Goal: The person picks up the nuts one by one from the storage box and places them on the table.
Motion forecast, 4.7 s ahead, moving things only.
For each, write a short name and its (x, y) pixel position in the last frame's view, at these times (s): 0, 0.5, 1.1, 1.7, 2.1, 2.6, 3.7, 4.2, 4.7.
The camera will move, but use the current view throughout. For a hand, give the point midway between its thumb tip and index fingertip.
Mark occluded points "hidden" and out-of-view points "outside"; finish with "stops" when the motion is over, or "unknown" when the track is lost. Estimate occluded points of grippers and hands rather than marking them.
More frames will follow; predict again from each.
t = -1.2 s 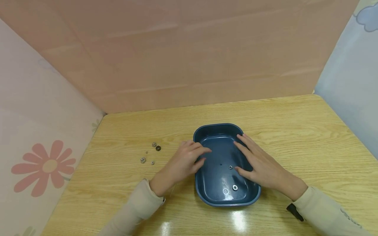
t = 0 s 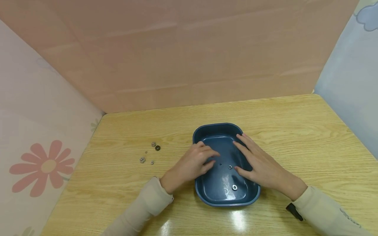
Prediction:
left hand: (221, 162) (226, 162) (233, 163) (236, 163) (236, 166) (236, 169) (233, 168) (233, 166) (233, 164)

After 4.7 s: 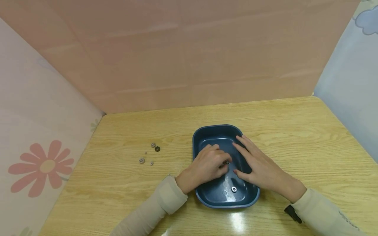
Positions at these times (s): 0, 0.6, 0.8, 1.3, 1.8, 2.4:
small silver nut: (228, 163) (224, 163) (221, 162) (213, 157) (200, 154) (184, 152)
left hand: (233, 165) (229, 165) (226, 164) (217, 161) (203, 156) (187, 155)

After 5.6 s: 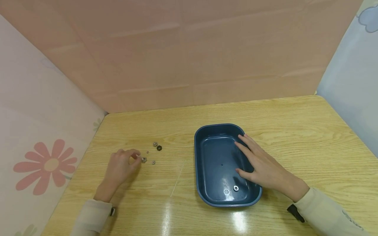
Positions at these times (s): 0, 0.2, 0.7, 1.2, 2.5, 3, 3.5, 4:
left hand: (141, 158) (139, 158) (135, 159) (136, 160) (144, 157) (158, 157) (167, 158) (175, 158)

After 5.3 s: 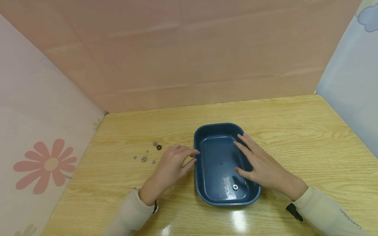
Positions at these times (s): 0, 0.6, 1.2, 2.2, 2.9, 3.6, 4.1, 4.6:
left hand: (200, 159) (213, 163) (222, 166) (238, 174) (243, 180) (242, 189) (242, 190) (241, 184)

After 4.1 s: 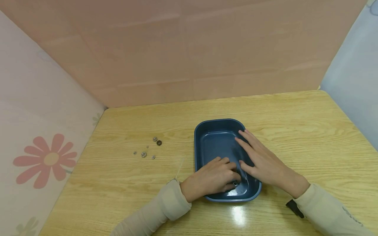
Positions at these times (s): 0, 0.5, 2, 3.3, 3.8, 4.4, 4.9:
larger silver nut: (235, 184) (234, 178) (212, 157) (187, 146) (176, 142) (164, 139) (157, 137)
left hand: (242, 187) (241, 181) (217, 161) (191, 149) (179, 144) (166, 140) (159, 138)

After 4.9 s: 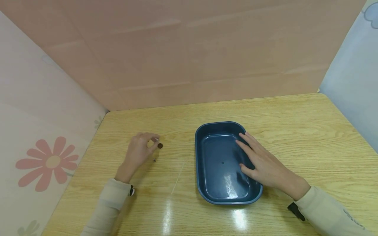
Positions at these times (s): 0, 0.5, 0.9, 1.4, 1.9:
larger silver nut: (158, 140) (154, 139) (150, 139) (148, 140) (147, 142)
left hand: (160, 141) (154, 141) (151, 140) (149, 141) (149, 143)

